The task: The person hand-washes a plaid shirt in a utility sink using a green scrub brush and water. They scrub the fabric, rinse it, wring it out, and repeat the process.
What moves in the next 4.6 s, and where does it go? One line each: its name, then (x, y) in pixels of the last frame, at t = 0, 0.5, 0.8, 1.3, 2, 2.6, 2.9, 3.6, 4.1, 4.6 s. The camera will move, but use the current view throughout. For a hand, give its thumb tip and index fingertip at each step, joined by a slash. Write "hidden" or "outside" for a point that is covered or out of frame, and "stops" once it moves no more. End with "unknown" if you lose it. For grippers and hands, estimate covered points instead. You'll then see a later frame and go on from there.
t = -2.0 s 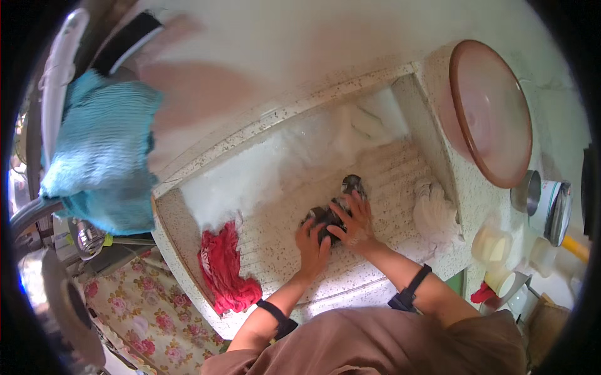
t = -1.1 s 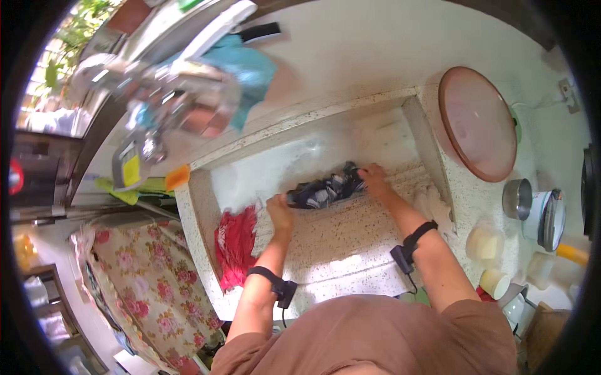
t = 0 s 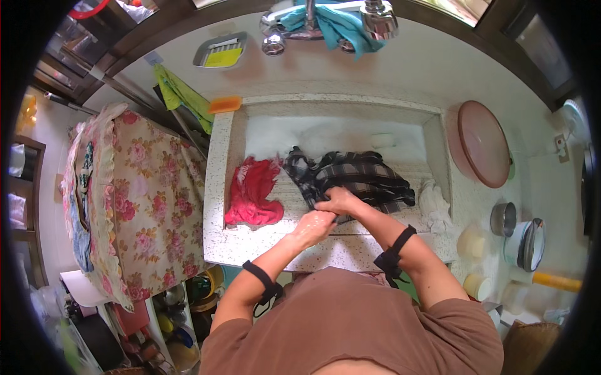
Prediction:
dark plaid garment with mustard pockets: (352, 179) (359, 177) (363, 180) (347, 194) (332, 195) (331, 192) (325, 181) (335, 127) (345, 173) (343, 172)
left hand: (334, 226)/(330, 221) (329, 180)/(321, 167) (326, 150)/(332, 148) (309, 204)/(301, 195) (318, 168)/(325, 165) (286, 208)/(279, 201) (288, 167)/(282, 167) (244, 144)/(251, 135) (305, 216)/(300, 206) (292, 212)/(290, 205)
right hand: (323, 202)/(330, 199) (343, 197)/(341, 201) (396, 193)/(386, 188) (381, 193)/(385, 182) (350, 208)/(347, 207) (382, 200)/(383, 201) (375, 184)/(367, 177) (428, 149)/(433, 139) (377, 208)/(380, 201) (389, 207)/(392, 199)

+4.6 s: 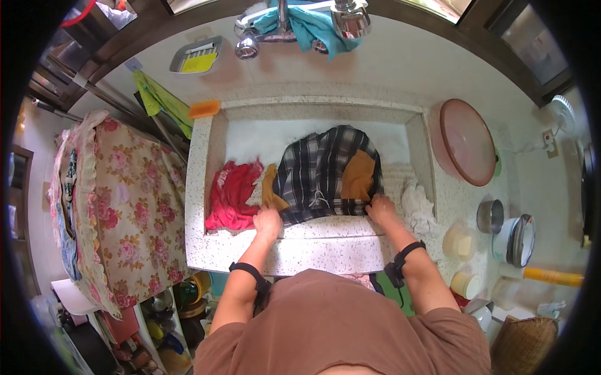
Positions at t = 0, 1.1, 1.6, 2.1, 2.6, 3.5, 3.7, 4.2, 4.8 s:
dark plaid garment with mustard pockets: (324, 174) (320, 116) (314, 170) (316, 180) (313, 183) (307, 180) (301, 176) (300, 178) (308, 173)
green scrub brush: hidden hidden hidden hidden (350, 137) (334, 199) (345, 174) (338, 182) (394, 193)
left hand: (273, 215)/(271, 209) (184, 87)/(195, 82) (249, 220)/(258, 210) (257, 241)/(254, 231) (266, 234)/(265, 226) (277, 237)/(286, 228) (289, 233)/(295, 222) (272, 237)/(278, 228) (263, 210)/(262, 205)
right hand: (372, 207)/(375, 199) (454, 79)/(446, 73) (390, 192)/(385, 186) (358, 140)/(360, 146) (355, 142)/(358, 141) (333, 201)/(332, 185) (341, 182)/(342, 169) (330, 190)/(334, 181) (370, 197)/(369, 188)

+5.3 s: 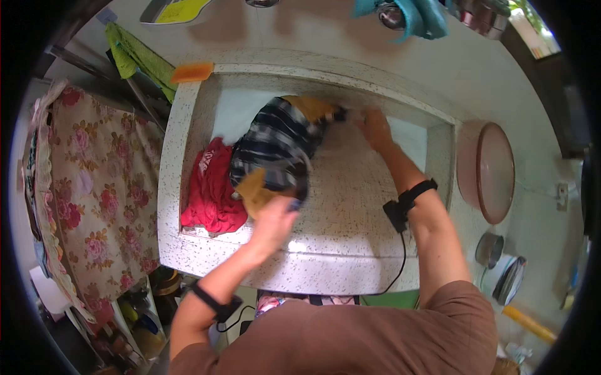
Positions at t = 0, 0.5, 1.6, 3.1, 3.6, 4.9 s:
dark plaid garment with mustard pockets: (279, 150) (284, 157) (282, 161) (279, 162) (282, 160) (286, 173)
green scrub brush: (398, 169) (388, 139) (319, 149) (322, 168) (330, 176) (366, 153)
left hand: (289, 214)/(288, 201) (319, 220)/(323, 201) (338, 243)/(328, 214) (341, 239)/(330, 215) (320, 226)/(323, 218) (313, 250)/(307, 242)
right hand: (357, 119)/(362, 111) (376, 150)/(379, 137) (316, 171)/(317, 156) (316, 179)/(316, 163) (322, 189)/(318, 174) (347, 147)/(350, 149)

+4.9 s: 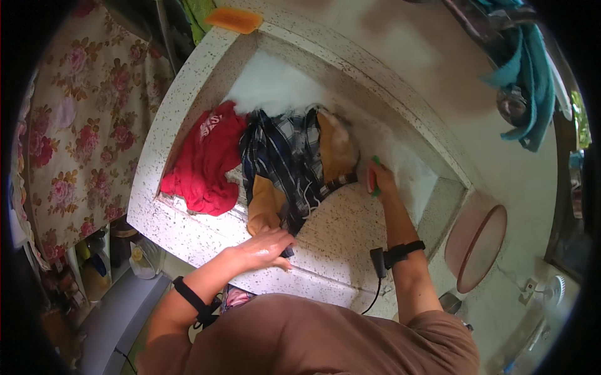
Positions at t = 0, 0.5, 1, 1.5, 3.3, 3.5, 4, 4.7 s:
dark plaid garment with mustard pockets: (291, 169) (303, 168) (300, 155) (302, 156) (287, 176) (290, 171) stops
green scrub brush: (375, 176) (406, 159) (311, 195) (296, 223) (323, 167) (376, 156) (315, 172) (283, 210)
left hand: (291, 259)/(287, 248) (283, 223)/(281, 209) (301, 254)/(306, 233) (303, 270)/(304, 240) (270, 261)/(267, 254) (270, 259)/(265, 252) (286, 226)/(293, 207) (275, 261)/(279, 236)
right hand: (360, 163)/(360, 164) (400, 160)/(406, 156) (310, 210)/(305, 192) (294, 205)/(293, 189) (304, 185)/(307, 171) (372, 160)/(376, 154) (310, 181)/(313, 162) (282, 199)/(284, 181)

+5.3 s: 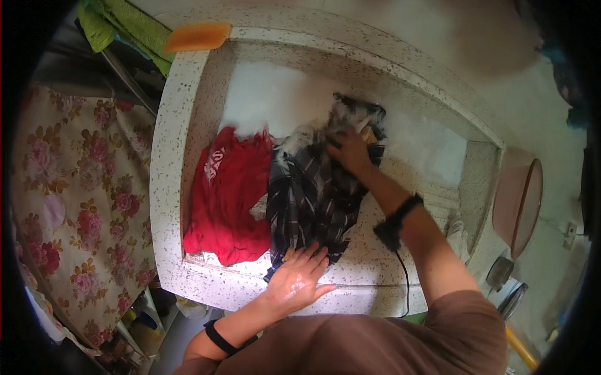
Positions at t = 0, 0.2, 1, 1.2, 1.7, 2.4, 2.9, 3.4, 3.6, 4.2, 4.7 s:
dark plaid garment with mustard pockets: (315, 192) (319, 180) (312, 194) (311, 190) (317, 181) (317, 191) (334, 178) (328, 175) (325, 179) (321, 190) (303, 183)
green scrub brush: (338, 142) (405, 129) (330, 173) (329, 173) (323, 212) (397, 156) (411, 147) (391, 159) (345, 227) (364, 165) (365, 171)
left hand: (330, 288)/(324, 261) (325, 278)/(324, 256) (309, 279)/(315, 265) (310, 277)/(315, 262) (310, 275)/(314, 261) (290, 265)/(279, 257) (330, 266)/(341, 251) (330, 258)/(342, 243) (334, 279)/(341, 263) (326, 289)/(332, 279) (345, 234)/(343, 208)
right hand: (330, 161)/(333, 144) (394, 133)/(400, 122) (319, 180)/(322, 163) (320, 192)/(320, 174) (321, 218)/(316, 197) (361, 156)/(356, 143) (395, 147)/(403, 129) (386, 162)/(390, 147) (348, 220)/(344, 202) (354, 175)/(359, 164) (380, 146)/(382, 142)

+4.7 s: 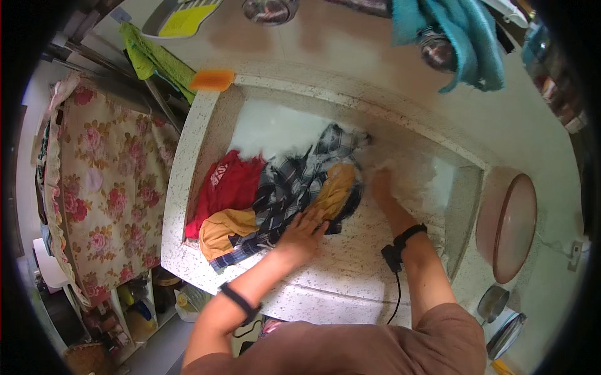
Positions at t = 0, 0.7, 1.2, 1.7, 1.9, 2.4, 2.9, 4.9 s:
dark plaid garment with mustard pockets: (286, 199) (302, 208) (297, 205) (306, 204) (301, 205) (299, 208) (298, 206) (293, 214)
green scrub brush: (346, 195) (346, 202) (345, 176) (373, 186) (351, 204) (279, 257) (424, 200) (348, 205)
left hand: (319, 246)/(320, 223) (302, 287)/(309, 282) (295, 292)/(302, 285) (308, 268)/(307, 267) (276, 276)/(265, 278) (257, 273)/(243, 275) (284, 270)/(292, 251) (328, 263)/(335, 256)
right hand: (366, 175)/(370, 172) (333, 213)/(335, 200) (327, 192)/(331, 182) (362, 189)/(368, 181) (308, 237)/(311, 225) (310, 222)/(312, 213) (405, 188)/(415, 181) (335, 222)/(334, 209)

